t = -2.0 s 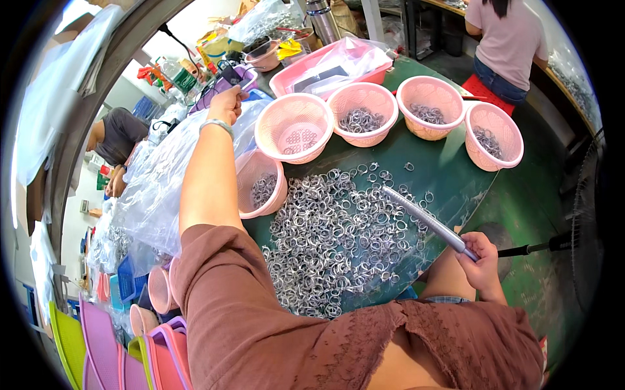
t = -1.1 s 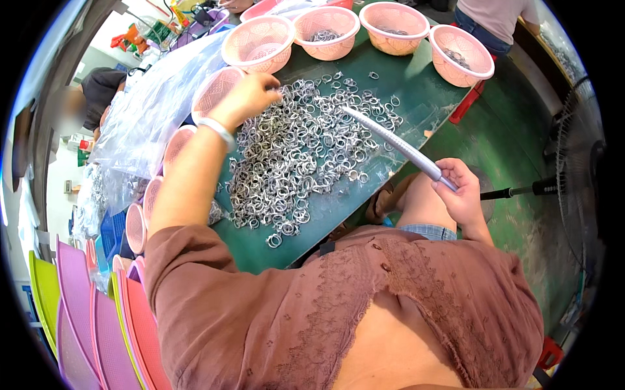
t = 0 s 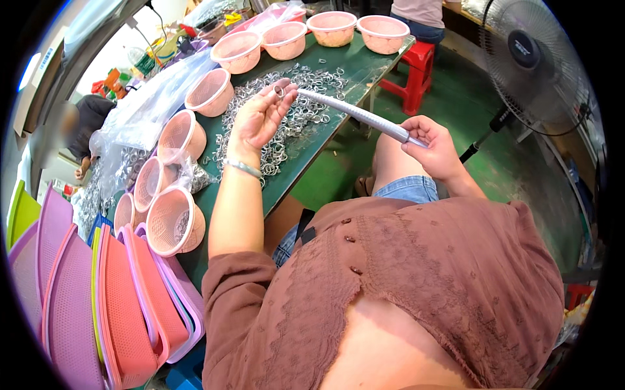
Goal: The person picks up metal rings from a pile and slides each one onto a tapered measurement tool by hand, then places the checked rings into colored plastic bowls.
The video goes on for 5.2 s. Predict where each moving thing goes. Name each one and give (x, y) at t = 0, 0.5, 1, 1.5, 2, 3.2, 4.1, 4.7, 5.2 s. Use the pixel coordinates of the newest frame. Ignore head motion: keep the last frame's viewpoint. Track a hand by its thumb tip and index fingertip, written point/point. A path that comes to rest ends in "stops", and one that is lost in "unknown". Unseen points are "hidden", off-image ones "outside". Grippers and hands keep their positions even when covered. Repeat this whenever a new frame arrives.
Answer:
tapered metal ring sizing stick: (364, 115) (338, 132) (285, 144) (351, 129) (410, 128) (349, 102) (347, 103) (350, 99) (349, 97)
silver metal ring: (279, 92) (295, 118) (299, 145) (287, 106) hidden hidden hidden hidden hidden
left hand: (273, 91)/(283, 82) (292, 126)/(298, 93) (299, 155)/(302, 131) (284, 100)/(285, 92) (367, 11)/(365, 19) (300, 98)/(298, 94) (267, 94)/(272, 94) (303, 95)/(302, 90) (275, 74)/(279, 73)
right hand: (405, 145)/(401, 129) (395, 163)/(390, 147) (354, 158)/(347, 147) (396, 154)/(395, 138) (434, 160)/(434, 148) (380, 133)/(377, 123) (379, 131)/(376, 121) (384, 129)/(380, 120) (385, 125)/(380, 115)

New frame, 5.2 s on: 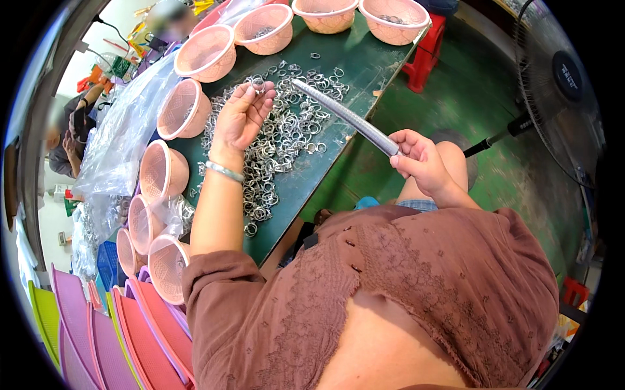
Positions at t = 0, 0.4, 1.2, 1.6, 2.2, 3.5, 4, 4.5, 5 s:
tapered metal ring sizing stick: (350, 117) (321, 128) (271, 150) (301, 165) (328, 124) (284, 142) (279, 157) (335, 133) hidden
silver metal ring: (258, 85) (264, 111) (287, 149) (219, 167) hidden hidden hidden hidden hidden
silver metal ring: hidden hidden hidden hidden hidden (297, 143) (288, 156) (209, 156) hidden
left hand: (253, 89)/(259, 86) (257, 117)/(265, 99) (288, 161)/(289, 136) (214, 166)/(216, 159) (262, 127)/(255, 123) (300, 150)/(299, 131) (287, 157)/(286, 145) (201, 142)/(207, 134) (255, 107)/(252, 103)
right hand: (393, 158)/(388, 141) (370, 158)/(368, 140) (340, 161)/(334, 145) (353, 179)/(347, 160) (372, 154)/(370, 137) (346, 161)/(343, 144) (340, 172)/(335, 154) (378, 162)/(375, 143) unknown

